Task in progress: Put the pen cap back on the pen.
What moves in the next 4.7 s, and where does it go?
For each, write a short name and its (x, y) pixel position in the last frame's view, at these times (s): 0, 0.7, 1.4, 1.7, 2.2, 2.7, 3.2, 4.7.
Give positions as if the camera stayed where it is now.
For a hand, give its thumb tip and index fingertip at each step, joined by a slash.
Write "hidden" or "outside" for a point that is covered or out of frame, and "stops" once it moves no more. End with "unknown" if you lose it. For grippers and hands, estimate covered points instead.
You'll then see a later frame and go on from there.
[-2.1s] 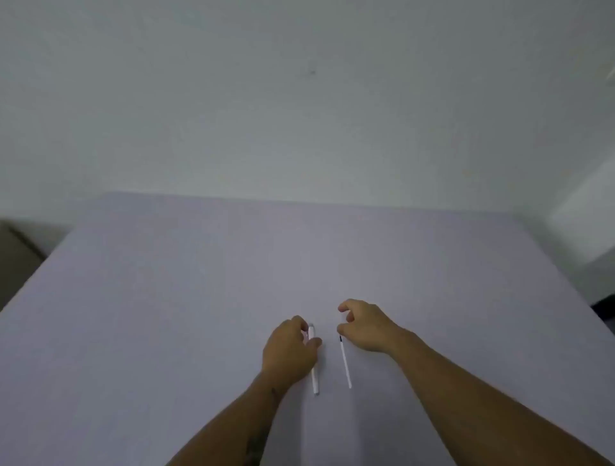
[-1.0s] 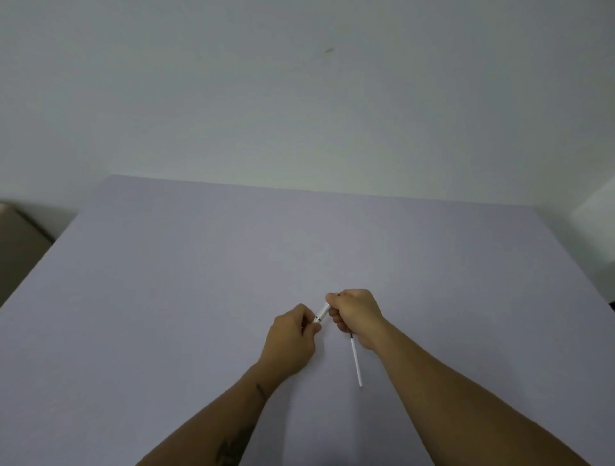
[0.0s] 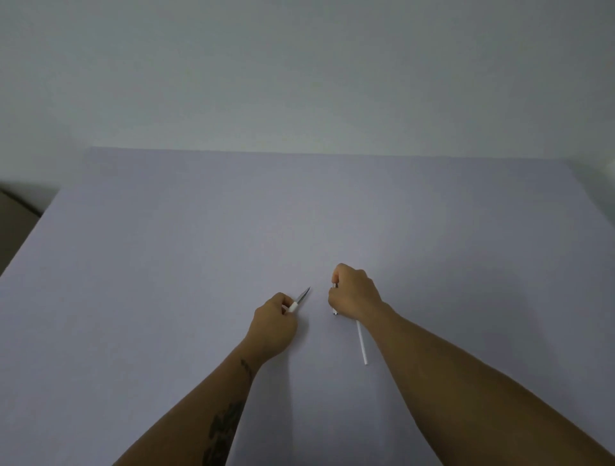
white pen barrel: (284, 317) (290, 307) (305, 287) (300, 290) (299, 291) (298, 287) stops
silver pen grip section: (303, 295) (308, 277) (326, 257) (323, 260) (322, 263) (322, 259) stops
left hand: (285, 312)/(296, 309) (297, 300)/(302, 294) (309, 279)/(315, 280) (304, 283)/(309, 282) (301, 285)/(308, 287) (303, 279)/(308, 279) stops
right hand: (338, 292)/(335, 285) (328, 279)/(323, 282) (329, 258)/(321, 259) (317, 261)/(314, 267) (320, 266)/(315, 265) (325, 260)/(314, 255) stops

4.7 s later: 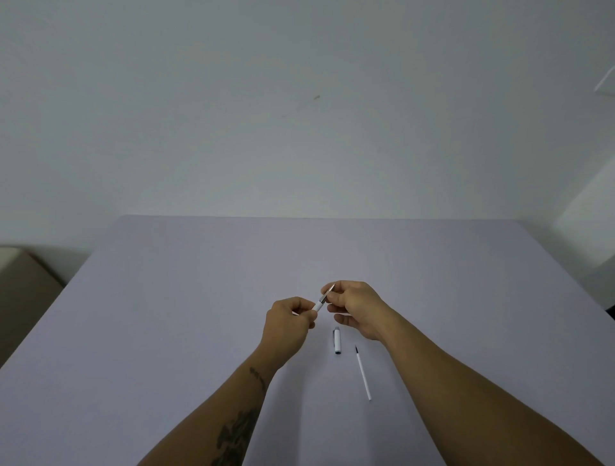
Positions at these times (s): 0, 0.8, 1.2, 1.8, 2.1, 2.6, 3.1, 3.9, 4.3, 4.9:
white pen barrel: (309, 319) (314, 319) (315, 323) (315, 330) (313, 331) (310, 329) (312, 330) stops
silver pen grip section: (327, 294) (329, 295) (330, 298) (330, 299) (327, 299) (327, 299) (329, 299) (332, 302) (332, 304) (343, 285)
left hand: (311, 310)/(317, 311) (315, 313)/(322, 318) (315, 314)/(324, 320) (319, 320)/(325, 321) (317, 321)/(322, 321) (315, 320)/(317, 320) (317, 321)/(320, 321) (321, 323)/(324, 323) (319, 325)/(322, 326) (316, 326)/(319, 326)
right hand: (331, 296)/(320, 294) (330, 294)/(324, 294) (329, 297)/(325, 299) (333, 300)/(323, 298) (327, 300)/(321, 299) (326, 296)/(319, 295) (330, 300)/(322, 297) (330, 302)/(325, 298) (328, 305)/(324, 308) (343, 288)/(335, 284)

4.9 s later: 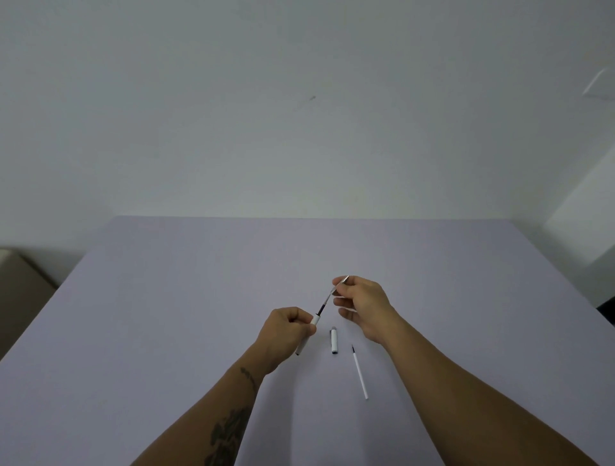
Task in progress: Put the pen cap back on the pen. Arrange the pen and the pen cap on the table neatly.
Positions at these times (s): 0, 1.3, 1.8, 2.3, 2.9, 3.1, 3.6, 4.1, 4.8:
white pen barrel: (307, 334) (301, 371) (325, 365) (329, 372) (326, 375) (325, 371) (312, 377) (313, 375) (312, 365)
silver pen grip section: (340, 284) (338, 349) stops
white ink refill: (359, 373) (359, 373) (359, 373) (359, 373) (359, 373) (359, 373) (358, 366) (335, 329) (328, 324)
clear refill with dark ink: (320, 311) (312, 336) (340, 332) (380, 332) (385, 357) (382, 369) stops
left hand: (313, 326)/(316, 326) (305, 361)/(304, 363) (333, 356)/(330, 355) (335, 364)/(333, 363) (328, 365)/(329, 368) (325, 361)/(328, 364) (313, 368)/(316, 371) (313, 365)/(319, 367) (314, 354)/(320, 356)
right hand: (340, 287)/(331, 284) (353, 339)/(349, 344) (336, 340)/(335, 341) (375, 329)/(372, 334) (376, 353)/(382, 358) (368, 355)/(370, 357) (364, 372)/(366, 368) (344, 332)/(340, 341) (333, 327)/(329, 334)

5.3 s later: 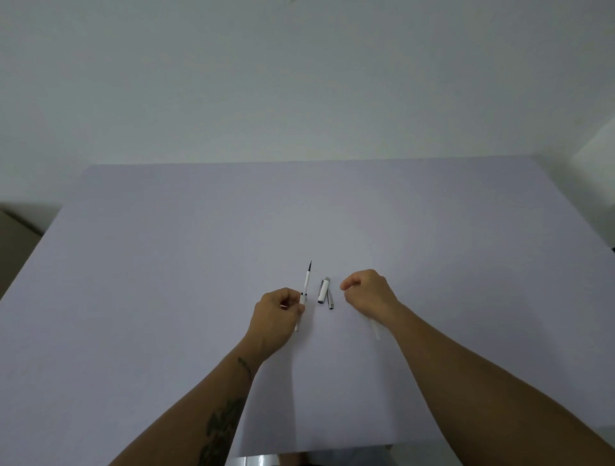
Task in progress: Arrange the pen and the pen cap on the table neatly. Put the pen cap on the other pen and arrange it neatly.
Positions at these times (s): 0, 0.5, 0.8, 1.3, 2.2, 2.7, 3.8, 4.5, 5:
white pen barrel: (300, 312) (286, 312) (278, 314) (296, 303) (302, 284) (307, 285) (310, 283) (302, 276) (302, 266)
silver pen grip section: (330, 299) (329, 296) (328, 295) (326, 247) (319, 255) (324, 262) (331, 257) (321, 253) (322, 240)
white ink refill: (306, 286) (287, 295) (280, 294) (300, 281) hidden hidden hidden hidden hidden
left hand: (298, 305)/(301, 308) (283, 304)/(287, 304) (275, 307)/(279, 308) (295, 298)/(299, 300) (301, 279)/(307, 278) (306, 281)/(314, 283) (310, 280)/(314, 281) (302, 272)/(307, 272) (304, 260)/(308, 259)
right hand: (351, 294)/(339, 291) (330, 303)/(337, 304) (331, 303)/(336, 302) (328, 254)/(322, 250) (324, 259)/(315, 260) (319, 261)/(327, 271) (332, 257)/(330, 263) (319, 246)/(326, 257) (314, 241)/(318, 246)

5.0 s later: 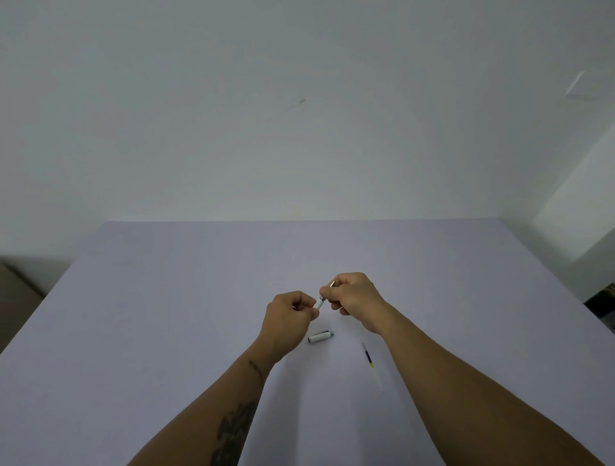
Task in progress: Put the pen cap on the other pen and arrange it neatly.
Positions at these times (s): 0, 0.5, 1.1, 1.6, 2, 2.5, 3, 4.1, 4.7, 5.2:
white pen barrel: (311, 315) (312, 315) (315, 321) (319, 319) (315, 324) (314, 327) (315, 327) (312, 323) (315, 320) (309, 320)
left hand: (313, 310)/(316, 308) (313, 312)/(315, 310) (318, 312)/(319, 311) (324, 313)/(325, 311) (322, 315)/(322, 314) (322, 319)/(321, 319) (320, 320)/(320, 319) (319, 315)/(319, 314) (319, 317)/(318, 315) (314, 321)/(312, 318)

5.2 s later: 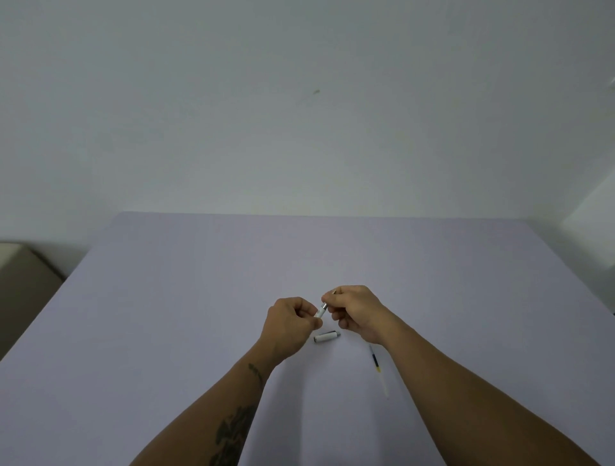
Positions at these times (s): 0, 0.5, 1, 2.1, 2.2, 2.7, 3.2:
white pen barrel: (313, 322) (301, 333) (290, 357) (283, 358) (285, 359) (304, 345) (315, 342)
white pen cap: (327, 336) (327, 336) (326, 338) (308, 314) (307, 321) (319, 315) (329, 306)
silver pen grip section: (329, 303) (312, 313) (300, 334) (296, 333) (298, 336) hidden hidden
left hand: (318, 322)/(317, 319) (305, 328)/(306, 326) (290, 353)/(296, 353) (284, 350)/(292, 350) (285, 351)/(294, 352) (303, 337)/(310, 342) (322, 344)/(314, 337)
right hand: (323, 299)/(322, 306) (315, 311)/(313, 311) (337, 339)/(332, 334) (314, 313)/(308, 311) (310, 313)/(306, 313) (325, 306)/(326, 302) (326, 320)/(321, 319)

